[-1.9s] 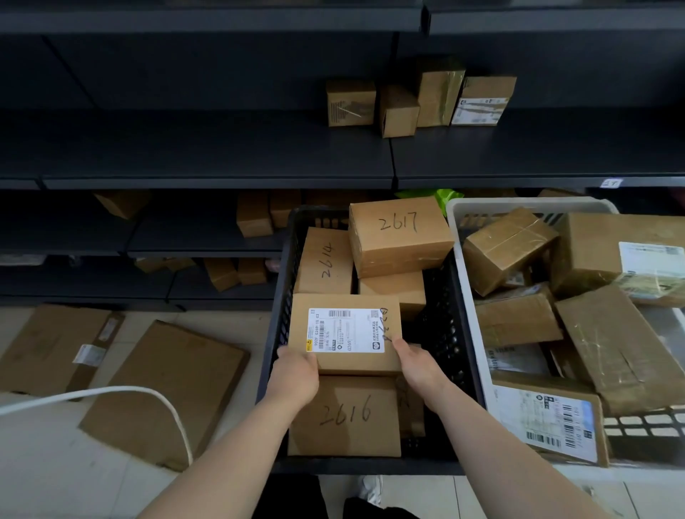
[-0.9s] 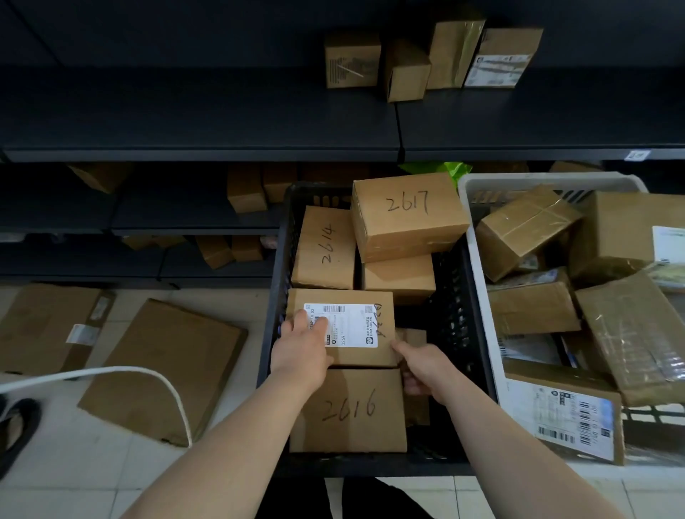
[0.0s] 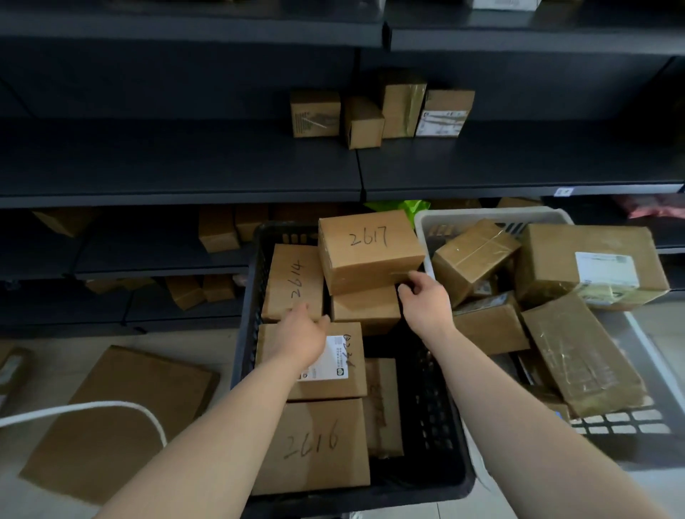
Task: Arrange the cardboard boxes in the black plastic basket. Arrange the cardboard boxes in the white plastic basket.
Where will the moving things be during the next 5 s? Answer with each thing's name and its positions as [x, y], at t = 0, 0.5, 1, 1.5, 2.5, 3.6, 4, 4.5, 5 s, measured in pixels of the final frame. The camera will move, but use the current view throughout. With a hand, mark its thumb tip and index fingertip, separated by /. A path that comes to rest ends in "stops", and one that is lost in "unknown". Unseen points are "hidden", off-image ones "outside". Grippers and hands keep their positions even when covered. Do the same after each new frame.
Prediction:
cardboard box marked 2617: [369, 248] [351, 262] [354, 292] [406, 359] [407, 378] [400, 377] [397, 379] [410, 371] [410, 371]
left hand: [323, 314]/[305, 300] [317, 264]/[295, 260] [330, 293]/[323, 287] [378, 362]/[371, 359] [385, 382]/[361, 326] [380, 389]/[370, 320] [374, 388]/[373, 342] [477, 345]/[465, 332] [608, 358]/[562, 346]
right hand: [403, 284]/[410, 271] [403, 258]/[421, 253] [381, 289]/[390, 289] [436, 367]/[436, 347] [443, 369]/[425, 321] [415, 374]/[407, 331] [411, 369]/[404, 344] [515, 370]/[519, 340] [642, 374]/[638, 376]

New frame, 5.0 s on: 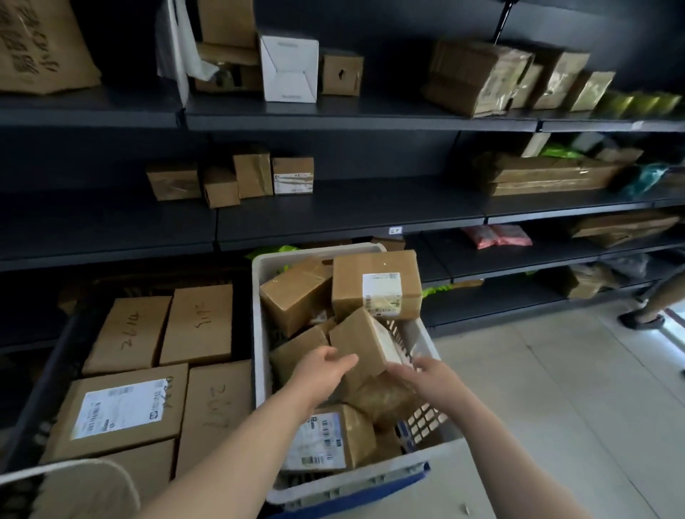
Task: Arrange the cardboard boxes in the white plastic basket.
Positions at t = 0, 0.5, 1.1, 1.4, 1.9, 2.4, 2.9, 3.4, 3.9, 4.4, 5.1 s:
cardboard box with yellow-cornered shipping label: [367, 350] [378, 356] [322, 314] [315, 308] [309, 276] [309, 274] [309, 282] [318, 289] stops
large taped box with label over its edge: [376, 285] [376, 285] [376, 285] [374, 281] [372, 287] [362, 268] [359, 276] stops
taped box with large blue-edged label: [326, 440] [326, 440] [326, 440] [326, 440] [326, 440] [326, 440] [326, 440] [333, 433] [338, 389] [329, 429] [336, 436]
long cardboard box with small blue-white label: [385, 400] [385, 400] [385, 400] [385, 400] [385, 400] [385, 400] [385, 400] [385, 400] [385, 400] [385, 400] [383, 371]
left hand: [357, 353]/[342, 352] [404, 350]/[344, 341] [290, 297]/[304, 311] [291, 308]/[292, 310] [287, 288]/[281, 290] [292, 301]/[277, 299] [288, 319]/[259, 321] [310, 394]/[304, 408] [312, 372]/[287, 353] [310, 416]/[290, 396] [340, 393]/[330, 388]
right hand: [385, 362]/[405, 367] [401, 349]/[394, 361] [401, 309]/[397, 317] [387, 297]/[386, 269] [386, 309]/[392, 252] [366, 298]/[381, 265] [374, 310]/[380, 283] [333, 429]/[344, 390] [353, 366]/[349, 365] [354, 403]/[354, 405] [398, 359]/[400, 355]

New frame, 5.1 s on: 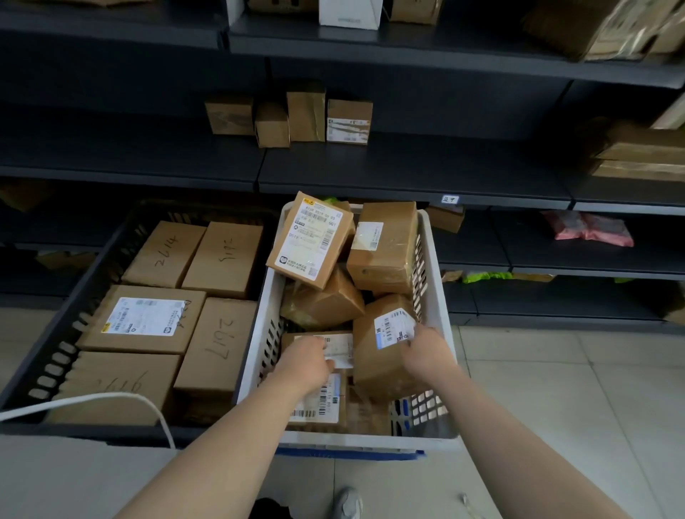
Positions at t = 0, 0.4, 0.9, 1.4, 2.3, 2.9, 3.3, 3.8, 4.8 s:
cardboard box with yellow-cornered shipping label: [310, 240] [310, 240] [310, 240] [310, 240] [310, 240] [325, 302] [314, 313] [321, 332] [320, 331]
long cardboard box with small blue-white label: [385, 348] [391, 343] [390, 372] [387, 372] [397, 381] [403, 387] [396, 388] stops
small taped box with pale green label: [323, 301] [323, 301] [323, 301] [323, 301] [323, 301] [323, 301] [323, 301] [323, 301] [330, 287]
left hand: [332, 357]/[326, 350] [367, 362]/[363, 349] [377, 366]/[361, 359] [369, 379]/[354, 383] [379, 394]/[371, 389] [325, 334]/[316, 305] [298, 294]/[287, 281] [303, 317]/[299, 316] [309, 291]/[301, 294]
right hand: [405, 341]/[411, 337] [402, 350]/[430, 335] [412, 377]/[410, 379] [416, 382]/[409, 372] [424, 395]/[418, 369] [392, 362]/[389, 325] [344, 318]/[344, 303] [366, 322]/[360, 326] [357, 301]/[355, 311]

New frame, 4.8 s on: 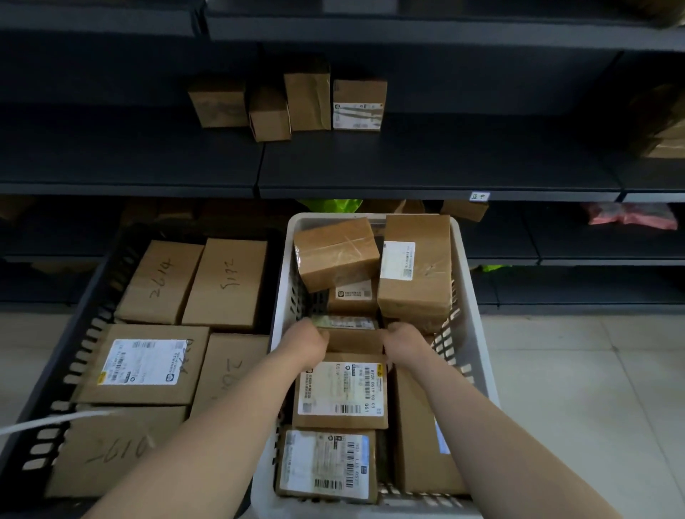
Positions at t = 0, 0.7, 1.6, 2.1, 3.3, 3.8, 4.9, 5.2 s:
cardboard box with yellow-cornered shipping label: [341, 391] [341, 391] [341, 391] [344, 392] [370, 406] [397, 452] stops
large taped box with label over its edge: [415, 265] [415, 265] [415, 265] [415, 265] [415, 265] [416, 268] [397, 302] [370, 306]
long cardboard box with small blue-white label: [426, 437] [426, 437] [426, 437] [426, 437] [439, 439] [447, 438] stops
left hand: [324, 328]/[314, 328] [323, 326]/[311, 327] [332, 352]/[321, 336] [326, 365]/[313, 338] [342, 383]/[322, 347] [384, 314]/[365, 296] [411, 325]/[367, 271] [383, 351]/[358, 279]
right hand: [379, 334]/[376, 345] [375, 333]/[372, 337] [372, 358]/[369, 360] [381, 375]/[384, 368] [417, 416]/[409, 362] [443, 332]/[453, 319] [426, 329]/[424, 321] [425, 336]/[418, 337]

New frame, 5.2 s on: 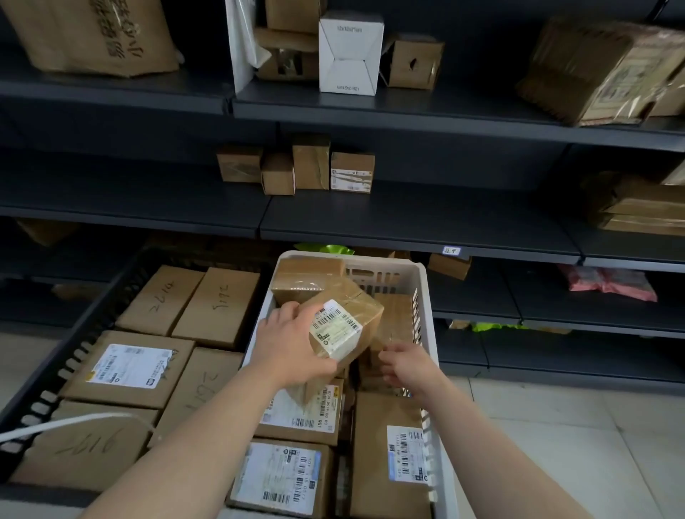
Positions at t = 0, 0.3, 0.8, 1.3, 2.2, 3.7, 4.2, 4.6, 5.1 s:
large taped box with label over its edge: [334, 327] [313, 311] [305, 317] [300, 325] stops
long cardboard box with small blue-white label: [391, 455] [391, 455] [392, 456] [391, 456] [390, 408] [380, 307] stops
left hand: [335, 360]/[322, 298] [324, 340]/[302, 290] [342, 346]/[328, 317] [347, 383]/[338, 348] [370, 396]/[371, 397] [368, 338]/[356, 309] [359, 349]/[355, 323] [366, 349]/[361, 324] [342, 319]/[319, 282]
right hand: [380, 358]/[374, 359] [387, 368]/[385, 368] [394, 393]/[394, 391] [402, 438]/[401, 441] [398, 386]/[395, 364] [408, 343]/[413, 333] [404, 325]/[403, 322] [407, 322]/[413, 316] [401, 338]/[411, 330]

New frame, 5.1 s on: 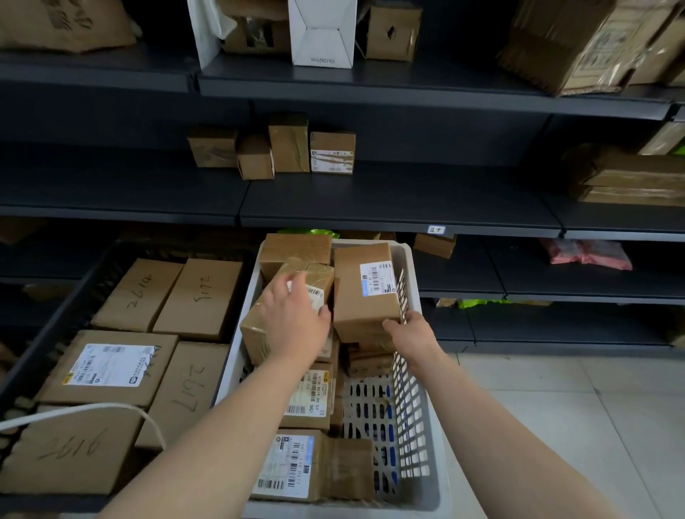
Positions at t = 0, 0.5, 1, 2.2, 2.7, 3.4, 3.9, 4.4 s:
large taped box with label over its edge: [285, 311] [279, 331] [328, 389] [372, 385] [376, 369] [369, 388] stops
long cardboard box with small blue-white label: [366, 290] [365, 288] [363, 280] [363, 280] [363, 280] [363, 280] [366, 294] [367, 357]
left hand: [328, 304]/[303, 267] [297, 323]/[243, 311] [349, 361]/[317, 360] [356, 408]/[354, 377] [356, 408]/[352, 377] [350, 377]/[358, 377] [339, 293]/[339, 298] [350, 354]/[342, 353]
right hand: [388, 320]/[398, 311] [377, 331]/[379, 333] [388, 334]/[386, 337] [399, 407]/[393, 375] [400, 407]/[395, 377] [395, 386]/[387, 374] [389, 300]/[394, 300] [393, 365]/[397, 379]

